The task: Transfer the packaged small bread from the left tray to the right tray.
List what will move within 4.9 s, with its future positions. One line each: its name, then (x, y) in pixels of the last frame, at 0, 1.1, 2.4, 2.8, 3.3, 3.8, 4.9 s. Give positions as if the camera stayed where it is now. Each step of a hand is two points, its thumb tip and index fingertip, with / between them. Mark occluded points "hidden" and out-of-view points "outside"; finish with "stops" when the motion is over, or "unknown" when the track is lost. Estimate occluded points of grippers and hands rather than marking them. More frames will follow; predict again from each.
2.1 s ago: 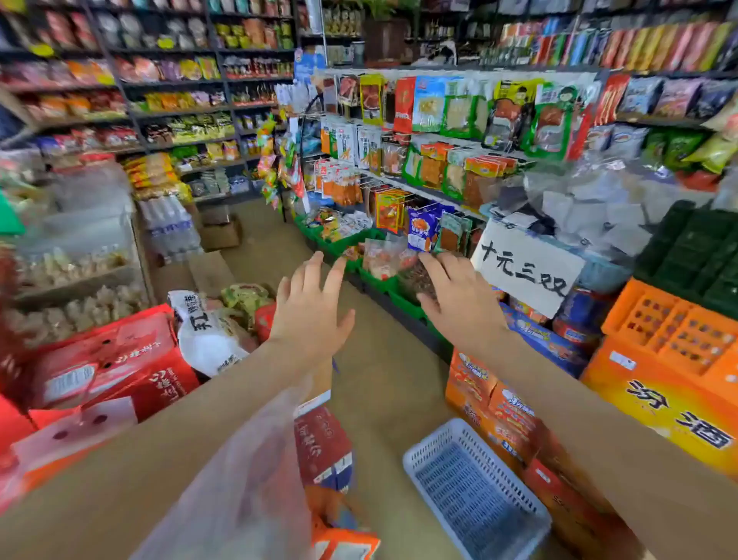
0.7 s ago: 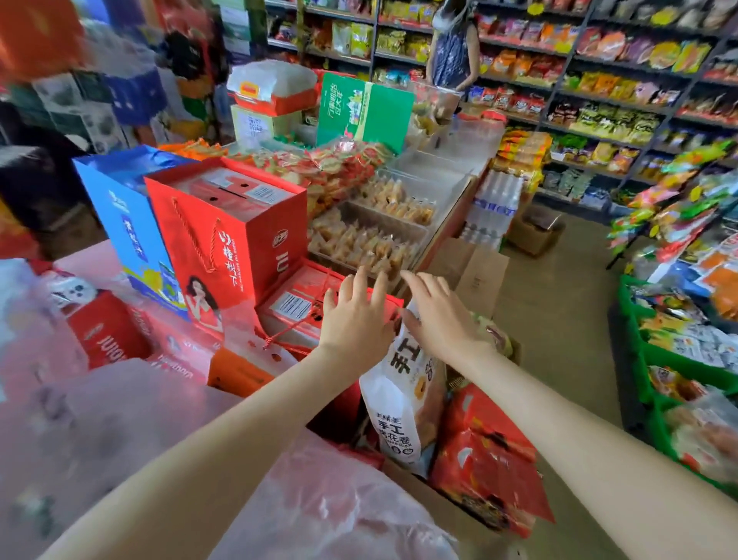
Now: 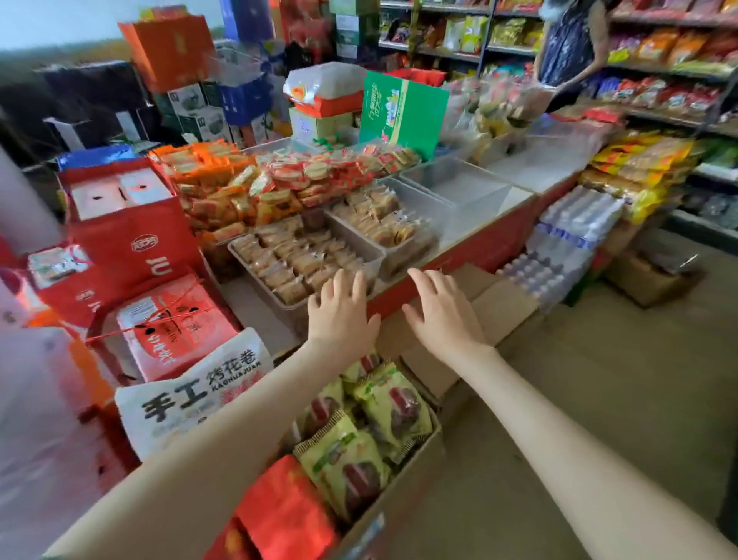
small wrapped bread packet: hidden (422, 210) (395, 216) (393, 222) (452, 188) (485, 195) (475, 177)
small wrapped bread packet: hidden (438, 204) (403, 211) (409, 210) (463, 180) (502, 179) (495, 167)
left hand: (380, 309)/(358, 266) (441, 231)/(416, 216) (391, 216)/(388, 218) (384, 215)/(380, 221) (446, 183)/(443, 191) (477, 186)/(478, 190) (477, 173)/(469, 174)
right hand: (405, 300)/(412, 262) (464, 207)/(451, 193) (410, 219)/(395, 214) (406, 211)/(401, 207) (455, 173)/(451, 179) (483, 172)/(488, 176) (486, 160)/(481, 170)

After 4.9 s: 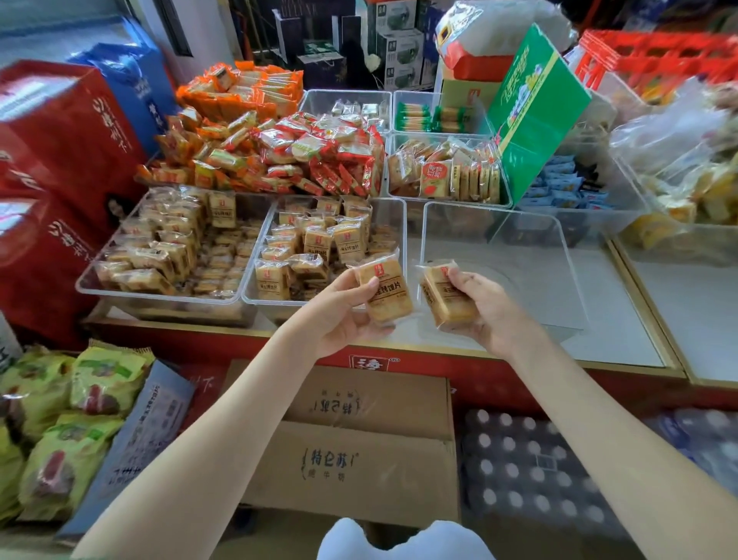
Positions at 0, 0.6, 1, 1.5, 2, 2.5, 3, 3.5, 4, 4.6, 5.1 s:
small wrapped bread packet: (385, 288) (375, 281) (373, 273) (391, 281) (399, 276) (406, 287) (414, 261) (423, 209) (416, 204) (460, 223) (451, 248)
small wrapped bread packet: (447, 294) (427, 274) (448, 267) (427, 272) (444, 288) (442, 298) (457, 274) (456, 238) (441, 250) stops
left hand: (380, 285)/(386, 275) (371, 277)/(375, 262) (367, 272)/(380, 268) (380, 276)/(400, 288) (389, 271)/(402, 277) (409, 307)/(411, 291) (406, 287)/(413, 270) (418, 235)/(415, 224) (411, 233)/(404, 221) (443, 260)/(431, 220) (441, 262)/(423, 229)
right hand: (447, 271)/(439, 280) (436, 307)/(436, 243) (447, 306)/(462, 238) (449, 270)/(414, 269) (450, 283)/(426, 270) (432, 283)/(433, 272) (466, 272)/(469, 260) (448, 239)/(452, 226) (445, 249)/(453, 238) (444, 249)/(454, 232) (447, 266)/(458, 246)

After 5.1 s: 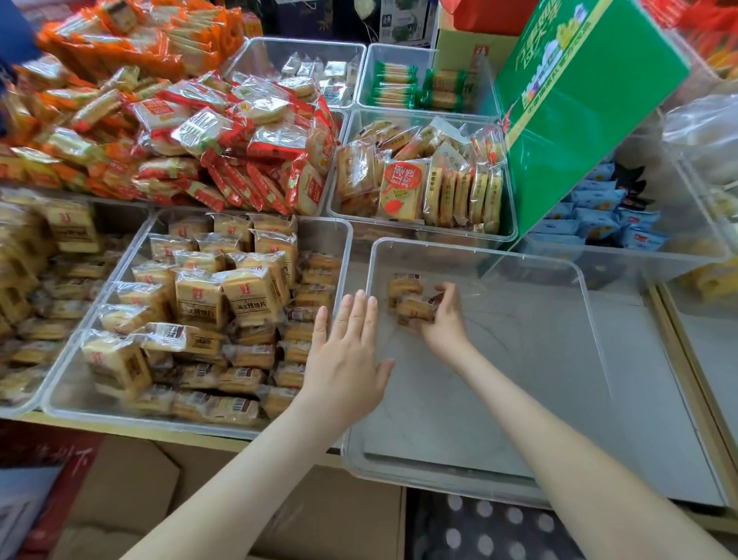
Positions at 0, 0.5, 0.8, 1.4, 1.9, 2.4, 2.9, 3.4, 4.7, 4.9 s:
small wrapped bread packet: (415, 308) (393, 334) (393, 334) (393, 334) (393, 334) (393, 334) (395, 303) (395, 299) (389, 307) (389, 307)
small wrapped bread packet: (182, 341) (182, 341) (174, 337) (152, 329) (217, 355) (213, 333) stops
left hand: (391, 343)/(367, 284) (377, 323)/(358, 283) (194, 362)/(177, 299) (159, 341)/(142, 318) (201, 352)/(209, 318) (371, 349)/(366, 288) (374, 345)/(377, 287) (375, 344)/(380, 291) (255, 334)/(240, 276) (244, 348)/(199, 297)
right hand: (413, 321)/(433, 289) (402, 313)/(427, 277) (353, 290)/(360, 245) (255, 322)/(243, 279) (367, 326)/(371, 291) (398, 366)/(382, 307) (401, 290)/(424, 266) (388, 314)/(404, 288) (370, 295)/(382, 240) (276, 303)/(264, 240)

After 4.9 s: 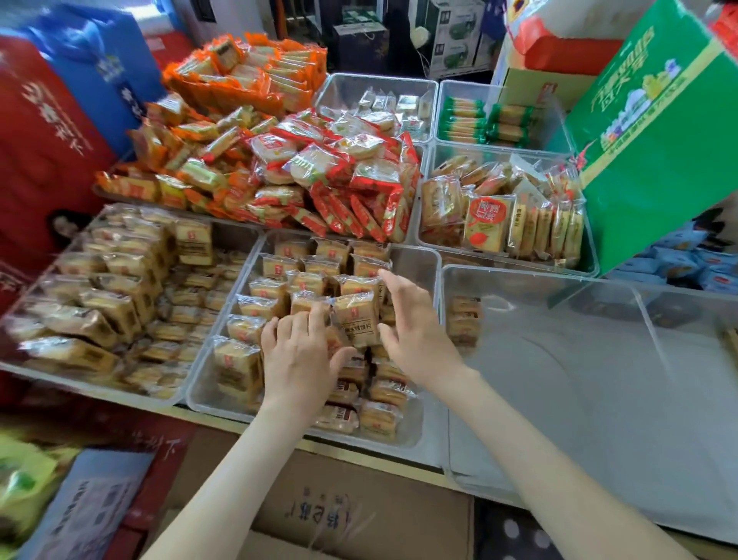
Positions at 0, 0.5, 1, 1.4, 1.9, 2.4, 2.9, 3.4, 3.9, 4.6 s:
small wrapped bread packet: (333, 339) (330, 347) (281, 393) (312, 520) outside outside outside outside outside (374, 480)
small wrapped bread packet: (356, 318) (358, 321) (408, 345) (396, 479) outside (488, 545) outside outside outside (513, 497)
left hand: (346, 362)/(311, 314) (331, 366)/(315, 344) (309, 392)/(331, 374) (346, 496)/(381, 456) outside/(390, 523) outside/(399, 491) outside/(425, 557) (368, 513)/(395, 539) (350, 543)/(400, 537) (381, 467)/(389, 451)
right hand: (383, 324)/(380, 268) (369, 334)/(365, 306) (427, 347)/(419, 330) (417, 469)/(376, 446) outside/(542, 544) (504, 532)/(442, 522) outside outside/(471, 517) outside/(424, 554) (520, 489)/(508, 446)

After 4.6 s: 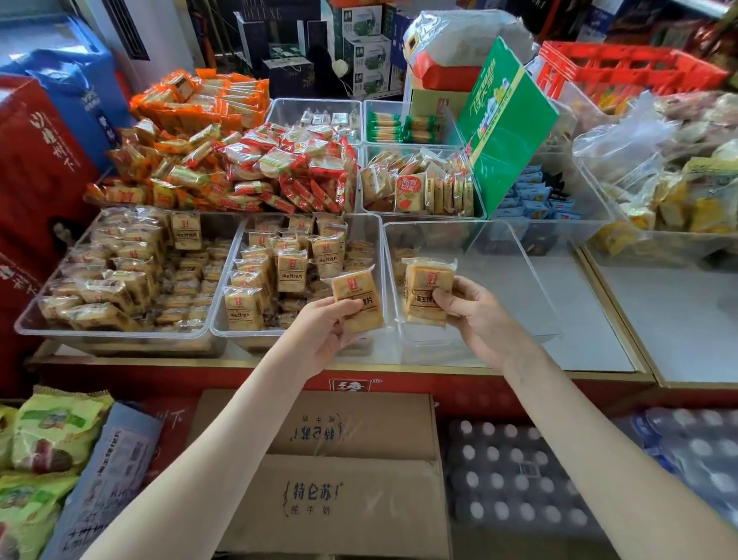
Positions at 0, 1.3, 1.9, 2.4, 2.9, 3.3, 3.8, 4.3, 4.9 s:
small wrapped bread packet: (357, 301) (419, 252) (402, 287) stops
small wrapped bread packet: (428, 290) (425, 263) (404, 273) stops
small wrapped bread packet: (292, 270) (292, 270) (292, 270) (292, 270) (292, 270) (282, 262) (233, 286) (301, 326) (275, 339)
small wrapped bread packet: (327, 255) (327, 255) (327, 255) (327, 255) (327, 255) (325, 249) (316, 250) (339, 319) (321, 346)
left hand: (360, 305)/(364, 299) (419, 265)/(414, 254) (390, 296)/(381, 258) (329, 283)/(318, 255) (311, 277)/(290, 248) (297, 268)/(271, 241) (256, 292)/(216, 267) (300, 352)/(300, 300) (269, 344)/(278, 332)
right hand: (433, 293)/(426, 280) (418, 270)/(415, 253) (400, 299)/(419, 266) (401, 268)/(411, 229) (351, 261)/(343, 236) (315, 262)/(323, 238) (297, 270)/(325, 228) (328, 315)/(305, 307) (310, 345)/(290, 332)

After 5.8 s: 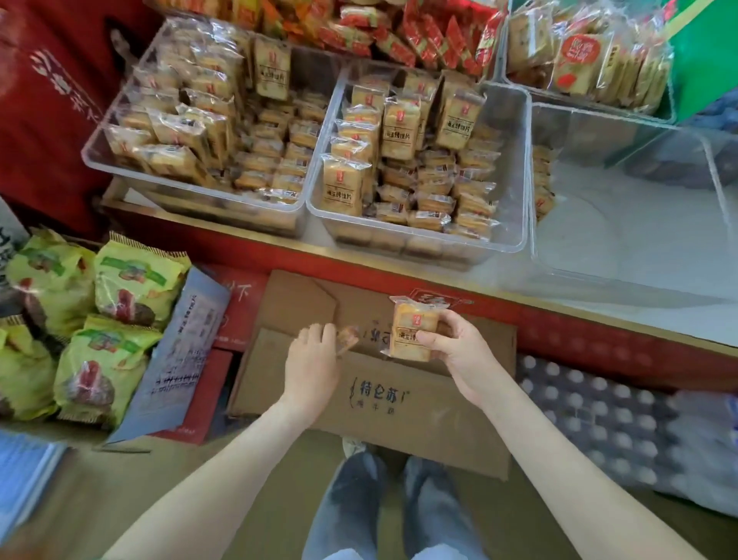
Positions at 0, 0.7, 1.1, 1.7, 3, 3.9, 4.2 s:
small wrapped bread packet: (344, 339) (354, 400) stops
small wrapped bread packet: (414, 330) (477, 297) (576, 209) (534, 220) hidden hidden hidden
small wrapped bread packet: (400, 128) (400, 128) (400, 128) (400, 128) (467, 119) (572, 168) (570, 186)
small wrapped bread packet: (459, 119) (459, 119) (459, 119) (459, 119) (537, 122) (663, 186) (648, 194)
left hand: (331, 366)/(330, 342) (420, 339)/(422, 324) (557, 205)/(532, 158) (535, 181)/(506, 151) (489, 112)/(467, 119) (587, 219)/(587, 112) (582, 239)/(611, 115)
right hand: (416, 337)/(416, 314) (479, 312)/(479, 280) (580, 229)/(585, 204) (540, 214)/(579, 164) (579, 92)/(556, 99) (624, 239)/(708, 126) (608, 251)/(713, 118)

